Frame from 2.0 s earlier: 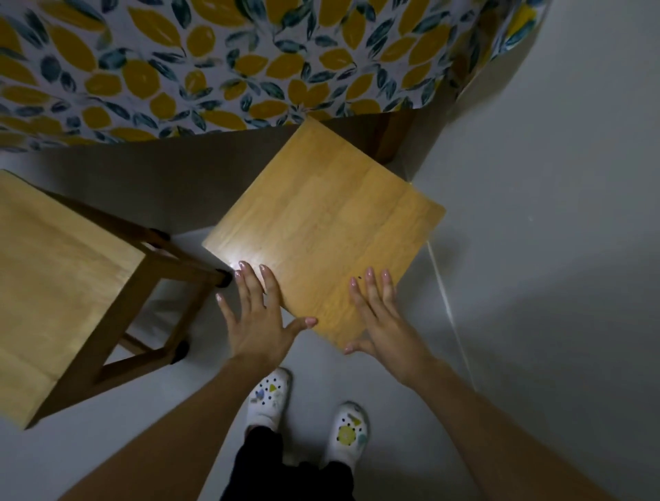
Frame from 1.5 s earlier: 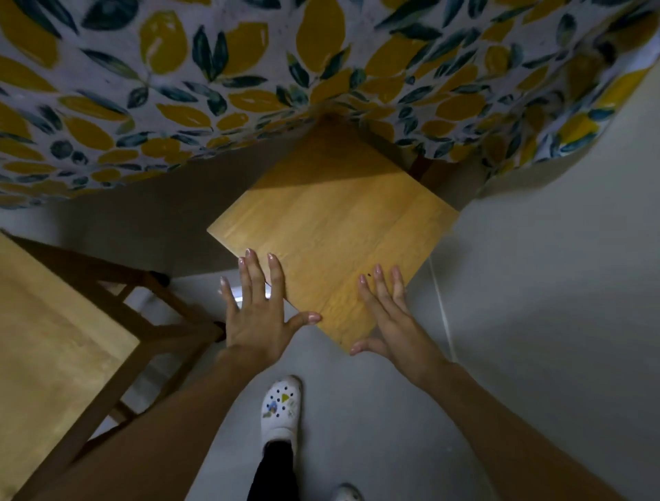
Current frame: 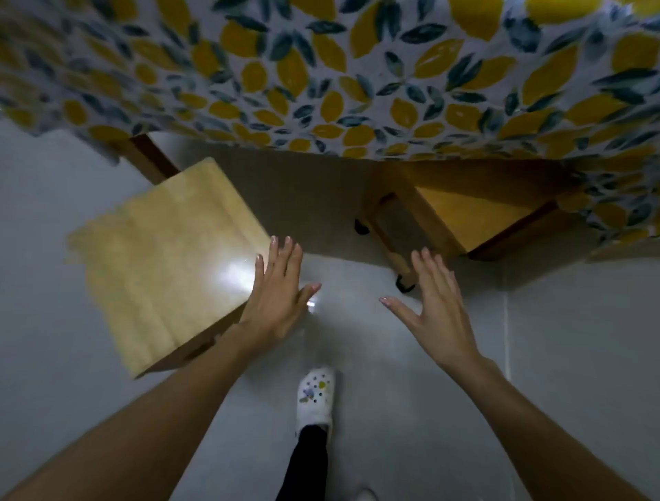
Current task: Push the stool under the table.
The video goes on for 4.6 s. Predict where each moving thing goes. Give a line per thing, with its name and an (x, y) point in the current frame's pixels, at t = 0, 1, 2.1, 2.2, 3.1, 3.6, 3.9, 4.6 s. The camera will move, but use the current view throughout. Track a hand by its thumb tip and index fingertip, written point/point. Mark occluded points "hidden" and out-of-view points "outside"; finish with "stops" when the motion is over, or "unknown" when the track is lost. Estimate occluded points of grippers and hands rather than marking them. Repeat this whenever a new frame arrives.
square wooden stool: (170, 263) (241, 249) (252, 202) (249, 211) (249, 211) (249, 211) hidden hidden
left hand: (319, 279)/(299, 240) (129, 332)/(106, 286) (152, 181)/(131, 149) (119, 160)/(94, 135) outside outside outside outside
right hand: (382, 296)/(414, 249) (200, 341)/(206, 286) (193, 166)/(213, 141) (155, 140)/(184, 122) outside outside outside outside

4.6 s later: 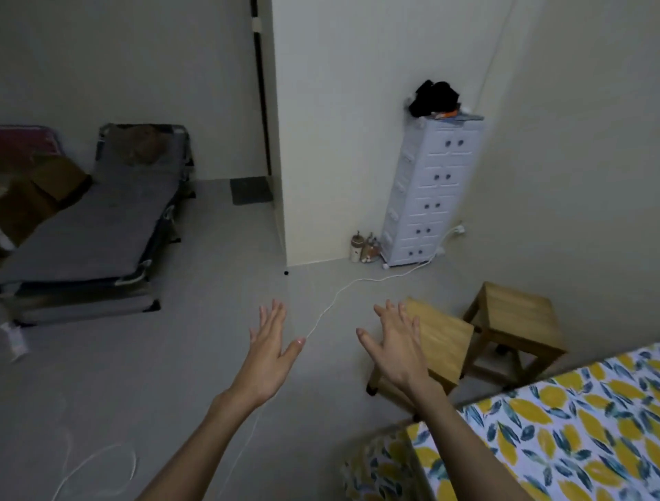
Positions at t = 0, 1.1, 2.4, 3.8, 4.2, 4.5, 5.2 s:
square wooden stool: (521, 318) (521, 318) (520, 310) (596, 371) (587, 369) stops
left hand: (301, 333)/(282, 298) (417, 183)/(423, 180) (495, 274)/(508, 278) (561, 338)/(577, 339) (532, 318)/(546, 323) (479, 304)/(490, 313) (418, 294)/(436, 313)
right hand: (361, 326)/(376, 302) (449, 203)/(462, 200) (496, 282)/(507, 296) (558, 347)/(583, 362) (528, 327)/(542, 344) (475, 311)/(480, 329) (410, 300)/(408, 321)

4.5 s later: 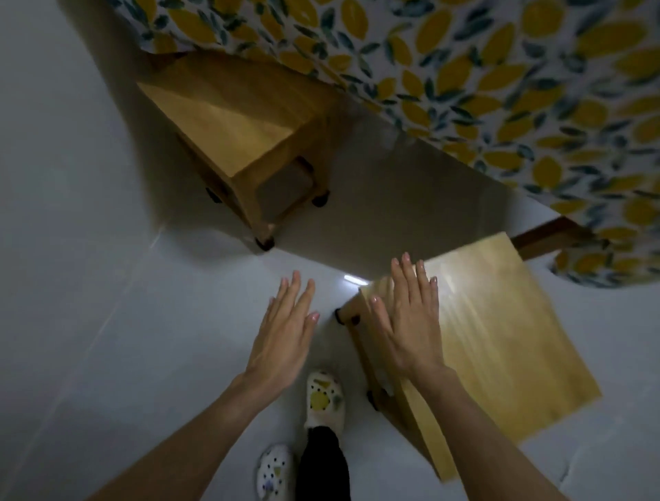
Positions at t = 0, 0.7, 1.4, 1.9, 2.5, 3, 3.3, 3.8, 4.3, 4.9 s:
square wooden stool: (237, 112) (237, 112) (237, 112) (237, 112) (237, 112) (237, 112) (249, 108) (257, 119) (255, 132) (257, 140)
square wooden stool: (485, 346) (422, 309) (444, 213) (452, 201) (468, 226) stops
left hand: (316, 309)/(311, 274) (463, 456)/(415, 372) (461, 269)/(444, 219) (470, 216)/(454, 171) (440, 192)/(449, 163) (229, 116)/(230, 93) (180, 105)/(181, 79) (177, 124)/(187, 76) (189, 153)/(185, 108) (209, 171)/(199, 134)
right hand: (375, 292)/(395, 259) (481, 454)/(500, 399) (482, 279)/(513, 238) (489, 225)/(516, 189) (500, 204)/(516, 190) (284, 161)/(315, 141) (187, 137)/(224, 112) (193, 148)/(226, 119) (215, 175)/(234, 138) (228, 179)/(249, 143)

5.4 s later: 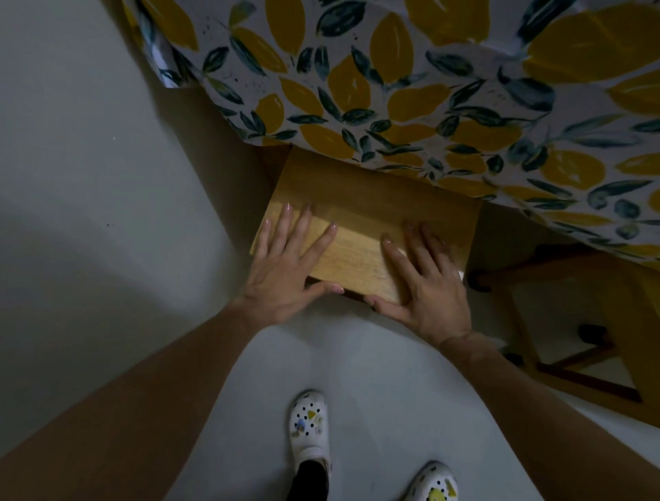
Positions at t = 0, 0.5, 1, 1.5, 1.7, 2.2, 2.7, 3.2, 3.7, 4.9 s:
square wooden stool: (366, 227) (364, 223) (345, 219) (332, 222) stops
square wooden stool: (614, 325) (614, 325) (614, 325) (614, 325) (656, 315) (651, 321) outside (659, 361) outside outside
left hand: (341, 282)/(331, 221) (343, 271)/(332, 209) (403, 298)/(383, 229) (651, 378)/(652, 319) outside outside outside outside outside outside
right hand: (368, 293)/(390, 238) (370, 286)/(390, 229) (442, 299)/(473, 262) outside outside outside outside outside outside outside

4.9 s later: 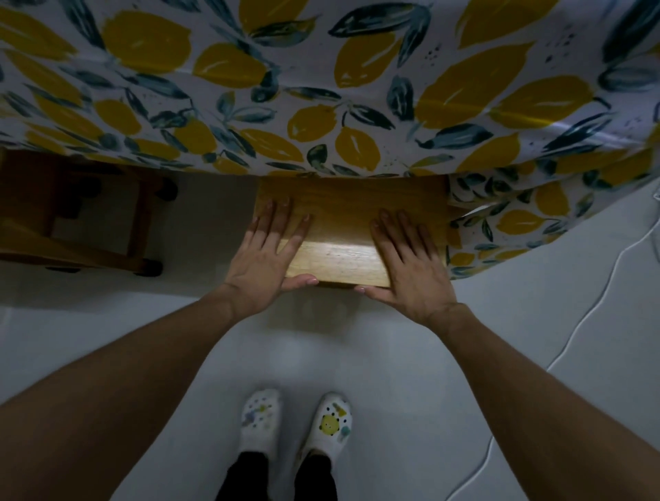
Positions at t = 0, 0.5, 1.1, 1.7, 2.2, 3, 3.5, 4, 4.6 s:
square wooden stool: (351, 225) (380, 223) (380, 223) (380, 223) hidden hidden hidden hidden hidden
left hand: (317, 274)/(304, 215) (313, 281)/(321, 203) unknown
right hand: (357, 285)/(379, 224) (389, 261)/(452, 184) unknown

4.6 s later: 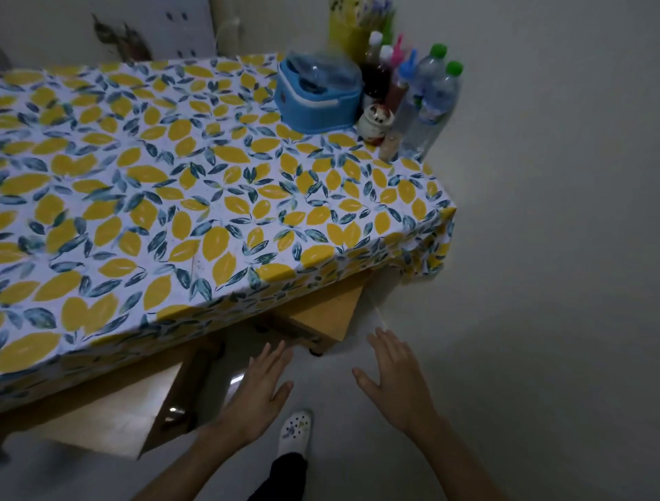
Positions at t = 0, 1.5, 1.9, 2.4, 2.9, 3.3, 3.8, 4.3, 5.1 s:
square wooden stool: (322, 308) (332, 316) (332, 332) (331, 326) (342, 305) (346, 299) stops
square wooden stool: (108, 408) (108, 408) (108, 408) (108, 408) (108, 408) (108, 408) (108, 408) (108, 408) (121, 391)
left hand: (292, 380)/(291, 345) (337, 347)/(327, 329) (342, 369)/(331, 349) (325, 366)/(311, 341) (344, 342)/(330, 320) (350, 332)/(334, 312) (345, 331)/(333, 312) (226, 377)/(211, 361) (75, 441)/(55, 407)
right hand: (356, 367)/(369, 333) (353, 350)/(348, 323) (377, 361)/(370, 337) (342, 361)/(339, 329) (361, 334)/(354, 306) (365, 325)/(356, 298) (364, 325)/(356, 298) (270, 370)/(273, 337) (102, 449)/(107, 404)

